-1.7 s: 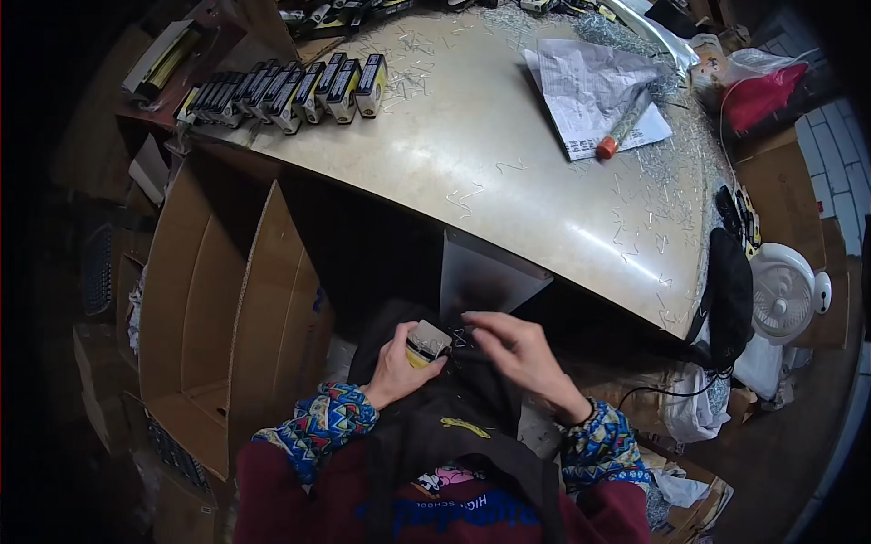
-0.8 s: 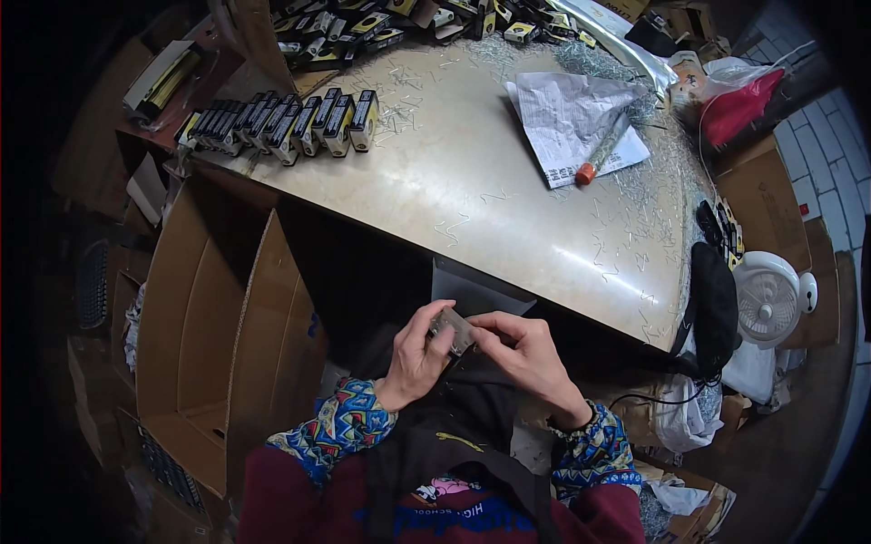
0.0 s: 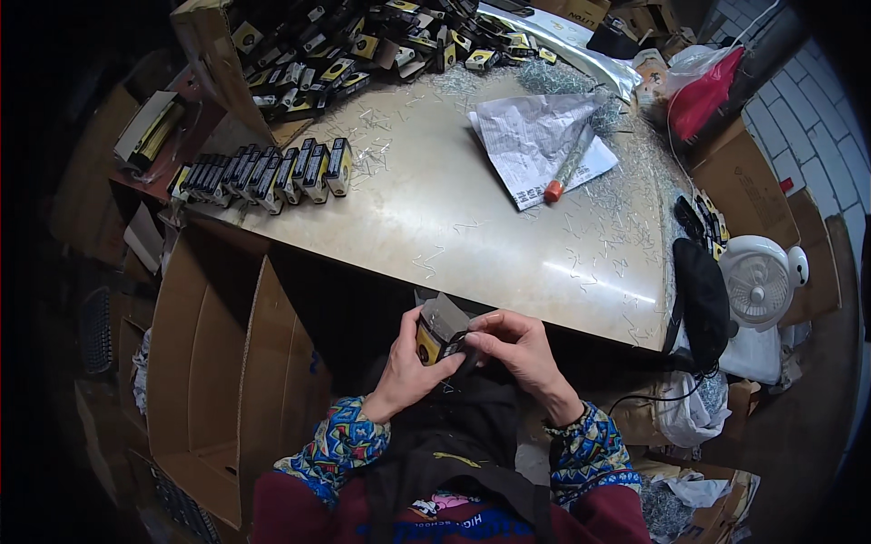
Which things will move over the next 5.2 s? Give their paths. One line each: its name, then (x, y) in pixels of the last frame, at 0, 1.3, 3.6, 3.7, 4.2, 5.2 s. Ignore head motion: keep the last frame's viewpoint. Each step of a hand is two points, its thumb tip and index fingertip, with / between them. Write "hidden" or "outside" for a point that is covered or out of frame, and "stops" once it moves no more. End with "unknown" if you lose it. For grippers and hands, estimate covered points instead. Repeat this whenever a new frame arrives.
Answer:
small black and yellow box: (441, 333) (430, 328) (442, 330) (441, 329) (421, 239) (350, 179)
left hand: (461, 357)/(430, 307) (447, 346)/(404, 287) (452, 343)/(431, 305) (451, 342)/(430, 305) (423, 248)/(401, 206) (328, 112)/(311, 109)
right hand: (470, 340)/(467, 327) (463, 331)/(460, 313) (455, 329)/(455, 312) (454, 329)/(454, 312) (469, 246)/(460, 230) (367, 133)/(371, 112)

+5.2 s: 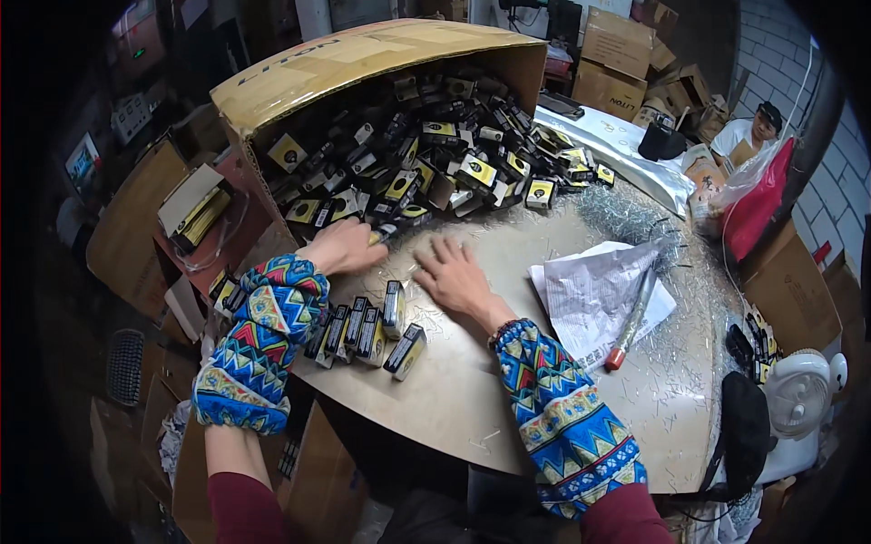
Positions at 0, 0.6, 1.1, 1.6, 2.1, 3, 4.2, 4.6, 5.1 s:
small black and yellow box: (374, 237) (394, 453) (471, 518) (475, 528) (464, 531) (494, 506) (494, 502) (488, 501) (487, 498)
left hand: (378, 254)/(360, 242) (381, 423)/(395, 414) (469, 514)/(472, 502) (491, 532)/(478, 505) (473, 532)/(464, 505) (505, 525)/(474, 477) (507, 516)/(488, 476) (501, 505)/(482, 476) (497, 502)/(482, 478)
right hand: (419, 276)/(423, 249) (527, 409)/(526, 378) (483, 468)/(495, 433) (511, 508)/(497, 498) outside/(463, 533) (532, 485)/(530, 475) (507, 511)/(508, 494) (499, 507)/(499, 490) (498, 504)/(500, 490)

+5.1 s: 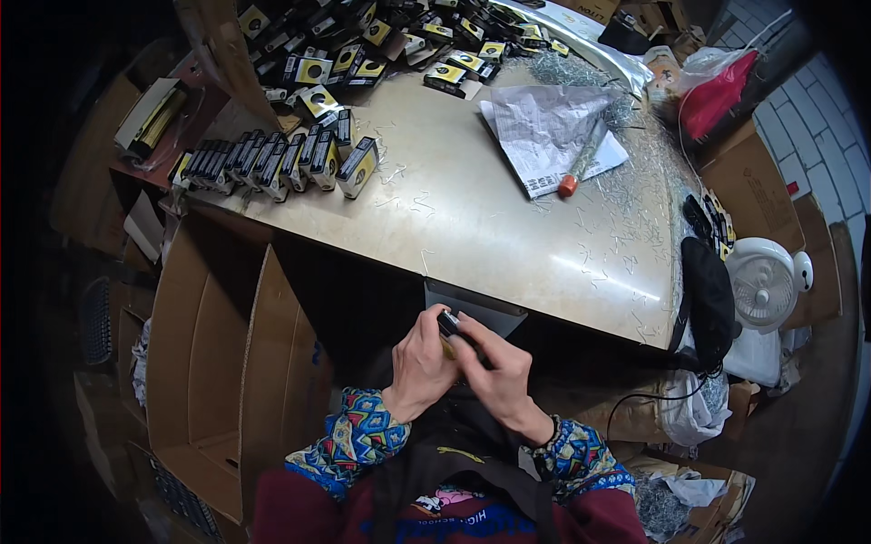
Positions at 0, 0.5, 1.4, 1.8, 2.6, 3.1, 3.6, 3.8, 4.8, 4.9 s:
small black and yellow box: (450, 333) (513, 260) (453, 309) (460, 305) (486, 247) (498, 274) (471, 304) (463, 314) stops
left hand: (461, 343)/(443, 308) (478, 333)/(451, 276) (468, 313)/(447, 280) (469, 314)/(452, 276) (485, 287)/(466, 229) (493, 322)/(473, 241) (479, 335)/(459, 271) (470, 338)/(449, 282) (474, 329)/(450, 293) (473, 322)/(449, 284)
right hand: (462, 337)/(463, 320) (544, 268)/(548, 244) (472, 315)/(470, 295) (470, 313)/(471, 289) (495, 263)/(502, 234) (531, 261)/(521, 247) (499, 289)/(491, 280) (490, 298)/(477, 296) (470, 325)/(472, 309) (473, 322)/(473, 306)

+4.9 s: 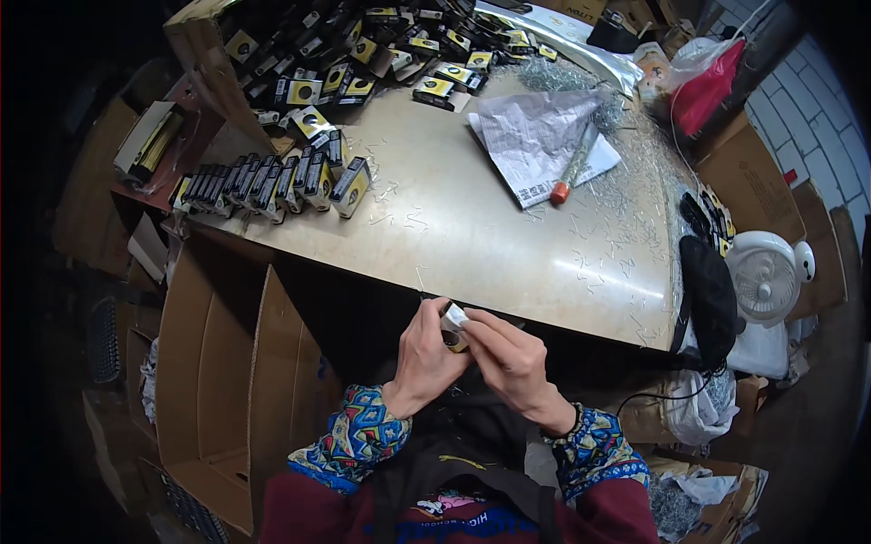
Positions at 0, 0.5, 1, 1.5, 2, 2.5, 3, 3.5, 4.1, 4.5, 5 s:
small black and yellow box: (455, 328) (378, 204) (361, 196) stops
small black and yellow box: (313, 125) (313, 125) (313, 125) (311, 99) (366, 293) (431, 392) (444, 402) (419, 400) (433, 365) (438, 365) (436, 356)
left hand: (470, 335)/(445, 299) (392, 217)/(371, 195) (362, 175)/(347, 143) (314, 130)/(326, 101) (357, 262)/(369, 256) (428, 379)/(432, 371) (439, 387)/(441, 376) (433, 413)/(411, 374) (451, 375)/(421, 341) (450, 372)/(429, 341) (445, 361)/(428, 341)
right hand: (469, 336)/(468, 320) (412, 188)/(406, 175) (417, 153)/(410, 153) (609, 223)/(620, 207) (517, 251)/(527, 223) (487, 265)/(497, 236) (494, 348)/(475, 330) (458, 401)/(450, 387) (449, 374)/(445, 356) (449, 367)/(447, 350) (448, 366)/(444, 351)

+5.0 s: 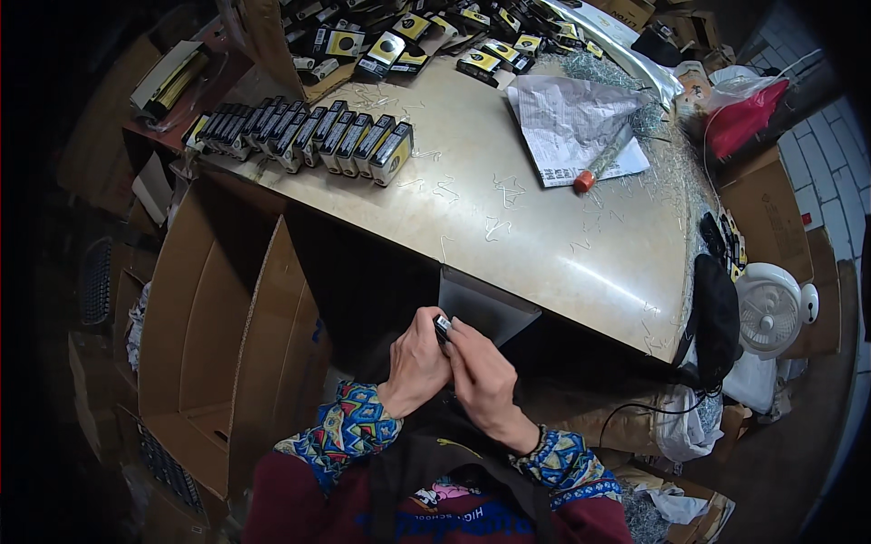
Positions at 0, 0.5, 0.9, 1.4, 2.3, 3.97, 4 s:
small black and yellow box: (444, 332) (522, 281) (531, 255) (413, 155) (408, 161) stops
small black and yellow box: (382, 53) (382, 53) (382, 53) (382, 53) (414, 76) (439, 359) (440, 364)
crumpled printed paper: (574, 126) (574, 126) (574, 126) (583, 131) (582, 105) stops
clear tube with orange cap: (604, 159) (604, 159) (604, 159) (620, 150) (610, 133) stops
left hand: (451, 338)/(438, 315) (481, 333)/(455, 274) (486, 291)/(479, 248) (419, 135)/(419, 110) (409, 86)/(419, 65) (449, 386)/(433, 349) (446, 385)/(430, 349)
right hand: (456, 344)/(455, 328) (540, 295)/(543, 277) (541, 269)/(553, 241) (580, 186)/(578, 169) (600, 212)/(611, 193) (463, 367)/(450, 344) (456, 378)/(444, 358)

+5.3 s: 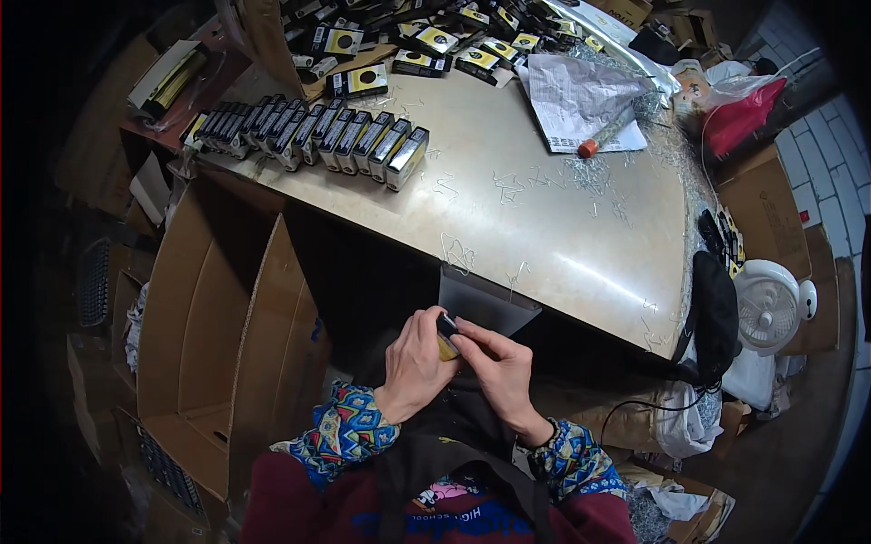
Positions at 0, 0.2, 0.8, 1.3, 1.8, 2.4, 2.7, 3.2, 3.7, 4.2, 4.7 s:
small black and yellow box: (446, 336) (448, 337) (469, 208) (441, 169) stops
small black and yellow box: (361, 82) (361, 82) (361, 82) (364, 71) (509, 233) (409, 347) (440, 375) (439, 360) (439, 355) (471, 333) (467, 333)
left hand: (455, 349)/(440, 309) (453, 350)/(438, 311) (470, 229)/(463, 161) (356, 96)/(368, 49) (481, 265)/(496, 210) (407, 338)/(412, 325) (442, 364)/(445, 353) (453, 384)/(434, 348) (452, 370)/(438, 314) (486, 361)/(457, 293) (478, 352)/(459, 288)
right hand: (457, 342)/(458, 322) (458, 338)/(459, 321) (502, 220)/(502, 199) (562, 205)/(565, 186) (536, 230)/(534, 200) (459, 249)/(461, 214) (468, 314)/(466, 277) (453, 386)/(434, 361) (467, 348)/(464, 329) (504, 317)/(504, 303) (477, 314)/(480, 303)

